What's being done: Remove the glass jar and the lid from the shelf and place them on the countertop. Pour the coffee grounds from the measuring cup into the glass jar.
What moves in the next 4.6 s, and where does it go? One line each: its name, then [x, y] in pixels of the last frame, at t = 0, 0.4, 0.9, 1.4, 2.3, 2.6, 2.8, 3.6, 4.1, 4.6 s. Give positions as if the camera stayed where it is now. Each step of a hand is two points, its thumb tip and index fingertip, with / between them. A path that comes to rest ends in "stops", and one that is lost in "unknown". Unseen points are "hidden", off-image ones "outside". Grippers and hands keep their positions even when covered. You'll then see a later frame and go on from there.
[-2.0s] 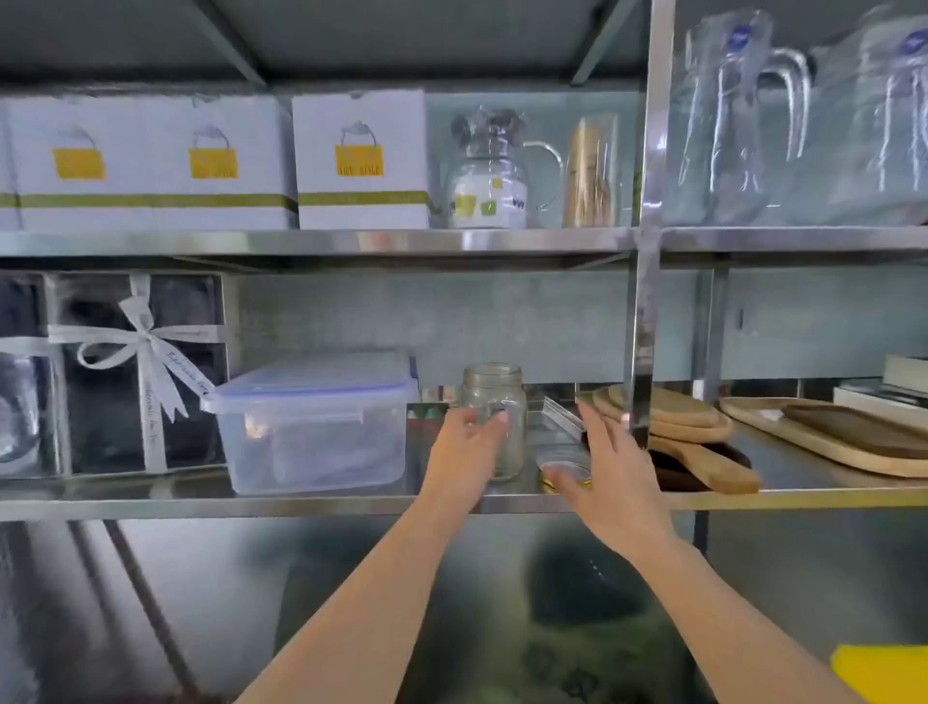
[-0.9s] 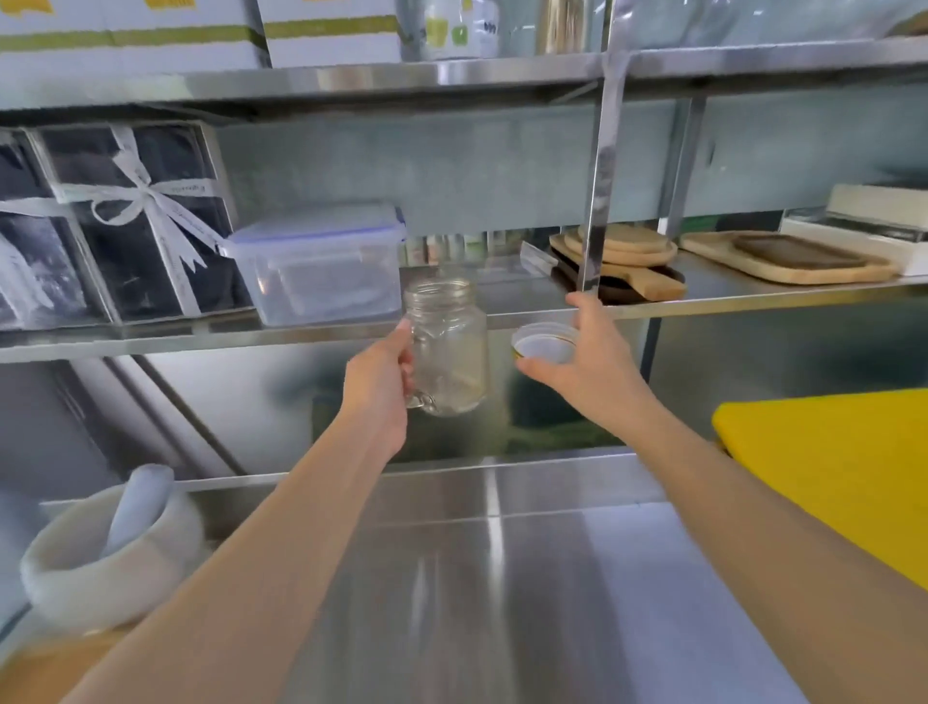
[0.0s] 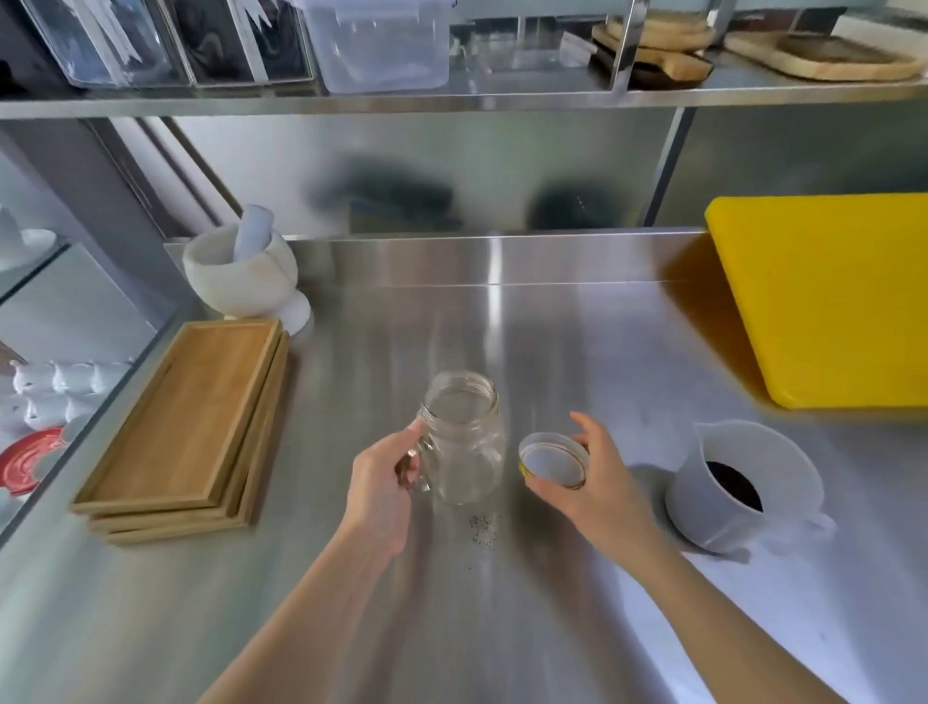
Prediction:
glass jar with handle: [464, 440] [481, 491] [481, 497] stops
gold metal jar lid: [552, 460] [556, 512] [555, 522] stops
translucent plastic measuring cup: [744, 486] [744, 486] [744, 486] [744, 486] [727, 480] [711, 446] [695, 440] [605, 431] [564, 435] [544, 421]
left hand: [421, 427]/[408, 457] [444, 476]/[420, 506] [429, 467]/[422, 498] [577, 374]/[585, 358] [709, 461]/[713, 447] [693, 423]/[684, 414] [683, 413]/[667, 382] [480, 410]/[488, 397] [435, 467]/[458, 473] [428, 471]/[423, 520]
right hand: [523, 478]/[566, 409] [529, 535]/[571, 461] [535, 544]/[571, 471] [642, 506]/[640, 478] [796, 501]/[783, 505] [789, 450]/[773, 435] [775, 426]/[760, 419] [663, 386]/[666, 375] [590, 394]/[598, 399] [545, 376]/[560, 369]

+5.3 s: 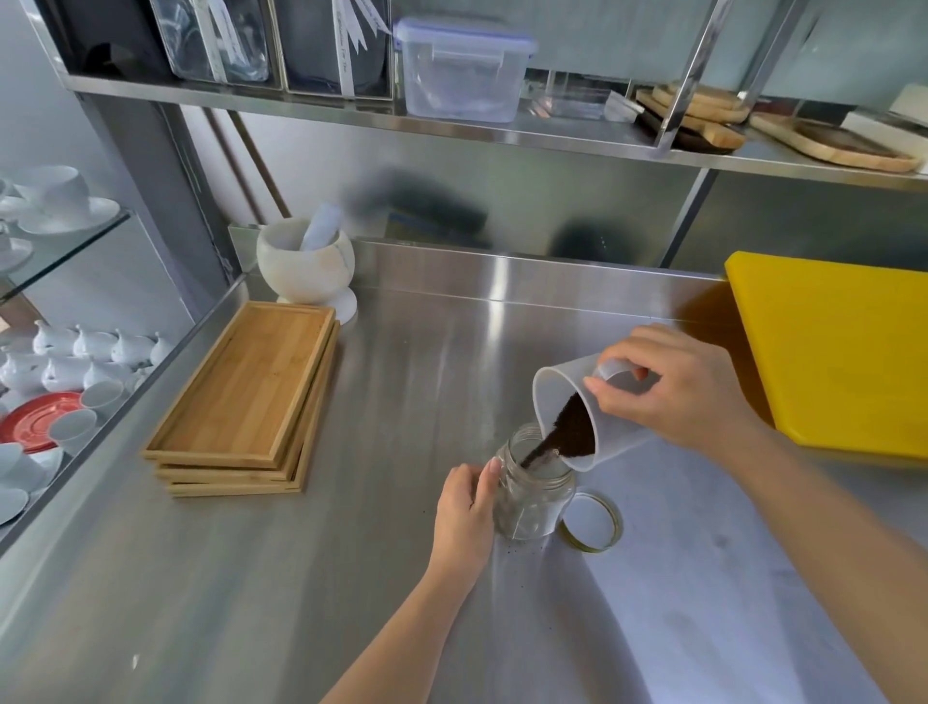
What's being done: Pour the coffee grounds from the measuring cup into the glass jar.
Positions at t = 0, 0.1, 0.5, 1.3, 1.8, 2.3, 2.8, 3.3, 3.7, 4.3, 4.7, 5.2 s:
translucent plastic measuring cup: [594, 409] [592, 408] [587, 407] [575, 407] [569, 407] [569, 405] [564, 402] [563, 400] [564, 395] [565, 395] [566, 394] [571, 388]
right hand: [590, 374]/[605, 370] [588, 373]/[603, 370] [581, 376]/[597, 369] [571, 381]/[592, 370] [559, 390]/[579, 379] [556, 397]/[573, 384] [553, 396]/[569, 385] [556, 402]/[568, 389] [554, 402]/[566, 388] [556, 401]/[569, 386] [557, 401]/[568, 386] [564, 393]/[574, 377]

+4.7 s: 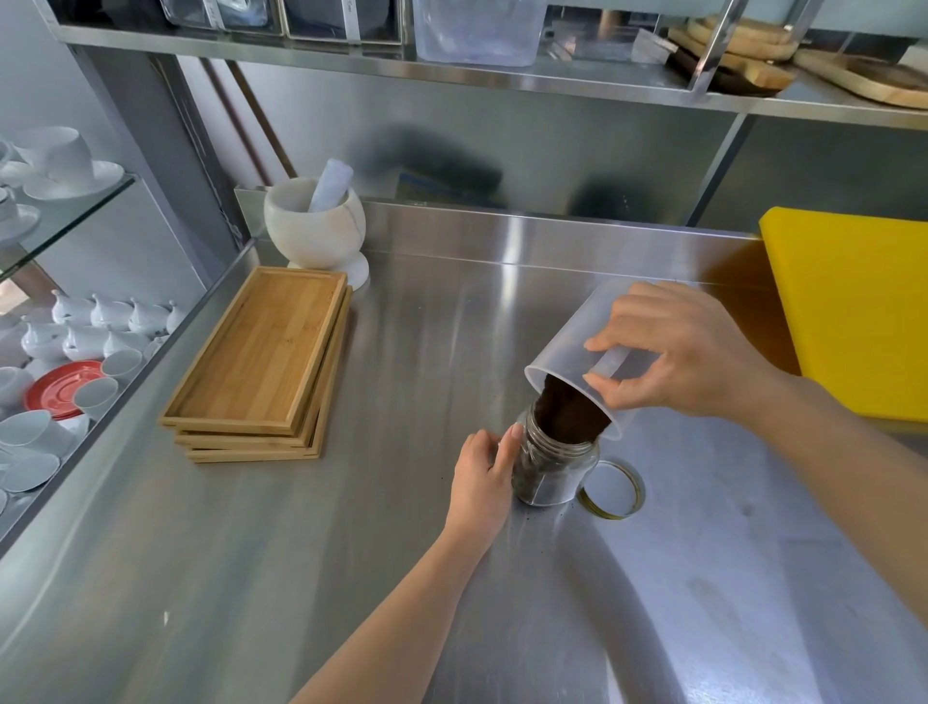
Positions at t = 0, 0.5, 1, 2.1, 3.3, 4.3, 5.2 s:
translucent plastic measuring cup: [594, 359] [601, 354] [592, 357] [586, 359] [586, 349] [583, 357] [569, 365]
right hand: [585, 366]/[595, 350] [592, 358]/[602, 341] [584, 366]/[595, 348] [586, 381]/[590, 361] [590, 367]/[598, 344] [589, 387]/[591, 366] [585, 400]/[591, 386]

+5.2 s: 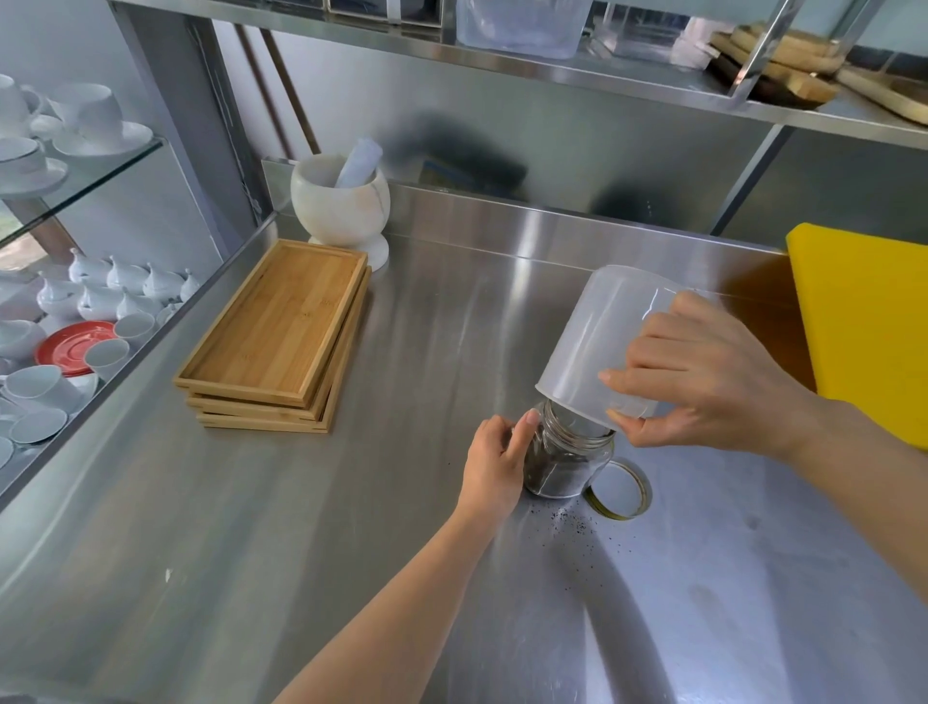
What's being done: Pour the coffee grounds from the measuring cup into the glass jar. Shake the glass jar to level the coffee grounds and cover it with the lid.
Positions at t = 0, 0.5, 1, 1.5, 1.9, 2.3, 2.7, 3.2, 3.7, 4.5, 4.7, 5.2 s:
glass jar with handle: [567, 450] [567, 450] [567, 450] [567, 450] [567, 450] [567, 450] [567, 450] [567, 444] [572, 426] [571, 425] [581, 419] [559, 421]
translucent plastic measuring cup: [610, 347] [636, 344] [713, 383] [721, 439] stops
left hand: [532, 411]/[513, 447] [532, 410]/[511, 447] [529, 409]/[507, 445] [527, 410]/[508, 445] [524, 407]/[512, 449] [523, 407]/[513, 445] [524, 406]/[515, 449] [549, 405]/[554, 423] [533, 351]/[542, 346] [540, 362]/[518, 325] [560, 388]/[555, 367] [536, 358]/[523, 400]
right hand: [610, 392]/[614, 380] [637, 366]/[642, 339] [779, 368]/[773, 381] [772, 447]/[766, 454] [817, 444]/[793, 448] [730, 392]/[729, 376] [579, 465]/[608, 390] [556, 494]/[574, 407] [547, 474]/[591, 402] [547, 468]/[593, 402] [550, 467]/[594, 397] [548, 471]/[583, 384]

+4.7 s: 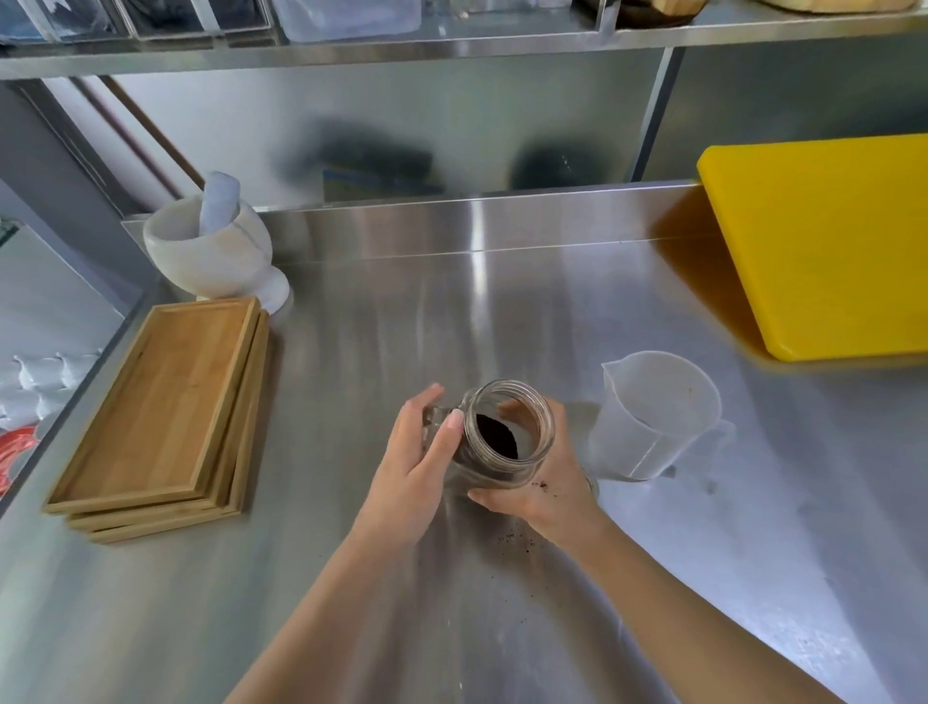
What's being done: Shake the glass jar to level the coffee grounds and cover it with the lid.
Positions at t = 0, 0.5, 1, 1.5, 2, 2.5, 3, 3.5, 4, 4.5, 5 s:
glass jar with handle: [497, 435] [471, 444] [449, 430] [451, 437] [484, 443] [493, 441] [477, 457] [476, 461] stops
gold metal jar lid: [565, 490] [565, 490] [565, 490] [565, 490] [565, 490] [565, 490] [565, 490] [565, 490] [553, 482] [552, 375] [482, 415]
left hand: [456, 415]/[455, 387] [421, 389]/[432, 430] [394, 400]/[426, 438] [397, 397]/[427, 433] [378, 378]/[390, 381] [431, 396]/[460, 408] [431, 412]/[422, 457] [430, 414]/[411, 458] [430, 412]/[410, 458] [429, 411]/[416, 457] [430, 410]/[432, 462]
right hand: [472, 499]/[509, 406] [465, 509]/[485, 401] [442, 520]/[489, 394] [445, 527]/[482, 392] [464, 506]/[487, 403] [467, 499]/[497, 400] [461, 514]/[485, 418] [509, 521]/[509, 423] [530, 507]/[537, 427] [514, 394]/[538, 338] [468, 453]/[500, 410]

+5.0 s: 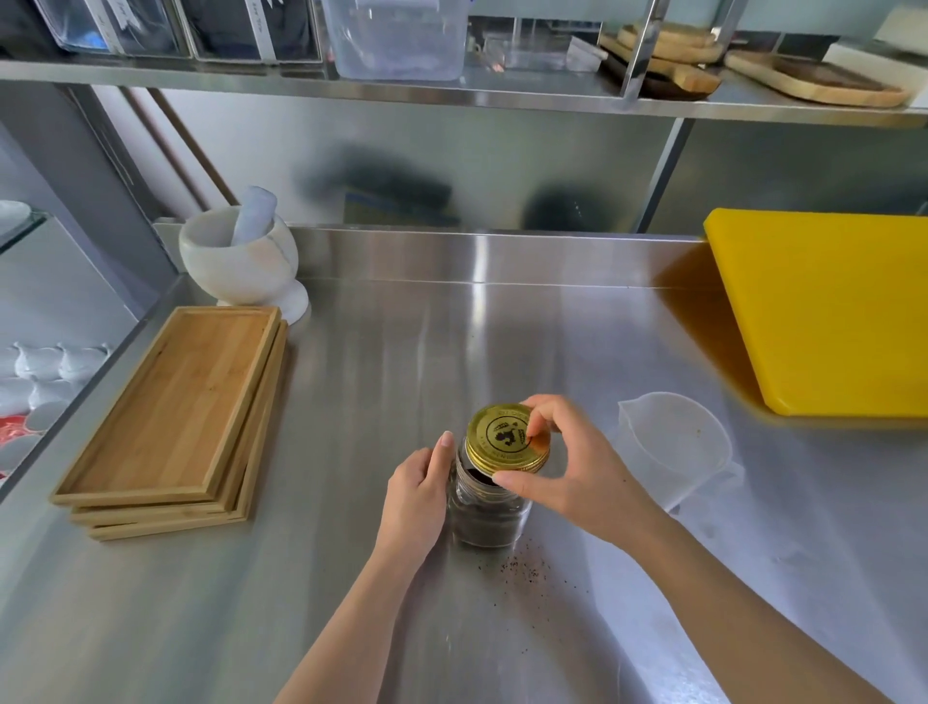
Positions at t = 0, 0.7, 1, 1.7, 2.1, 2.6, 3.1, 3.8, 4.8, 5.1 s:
gold metal jar lid: [508, 440] [445, 453] [453, 455] [446, 462] [433, 458] [423, 458] [423, 463] [405, 470] [433, 457] [400, 459]
right hand: [489, 475]/[523, 436] [487, 494]/[482, 423] [484, 498]/[478, 421] [487, 495]/[465, 422] [488, 490]/[466, 422] [463, 510]/[474, 413] [458, 492]/[496, 412] [445, 490]/[505, 399] [461, 493]/[499, 396] [466, 515]/[480, 394]

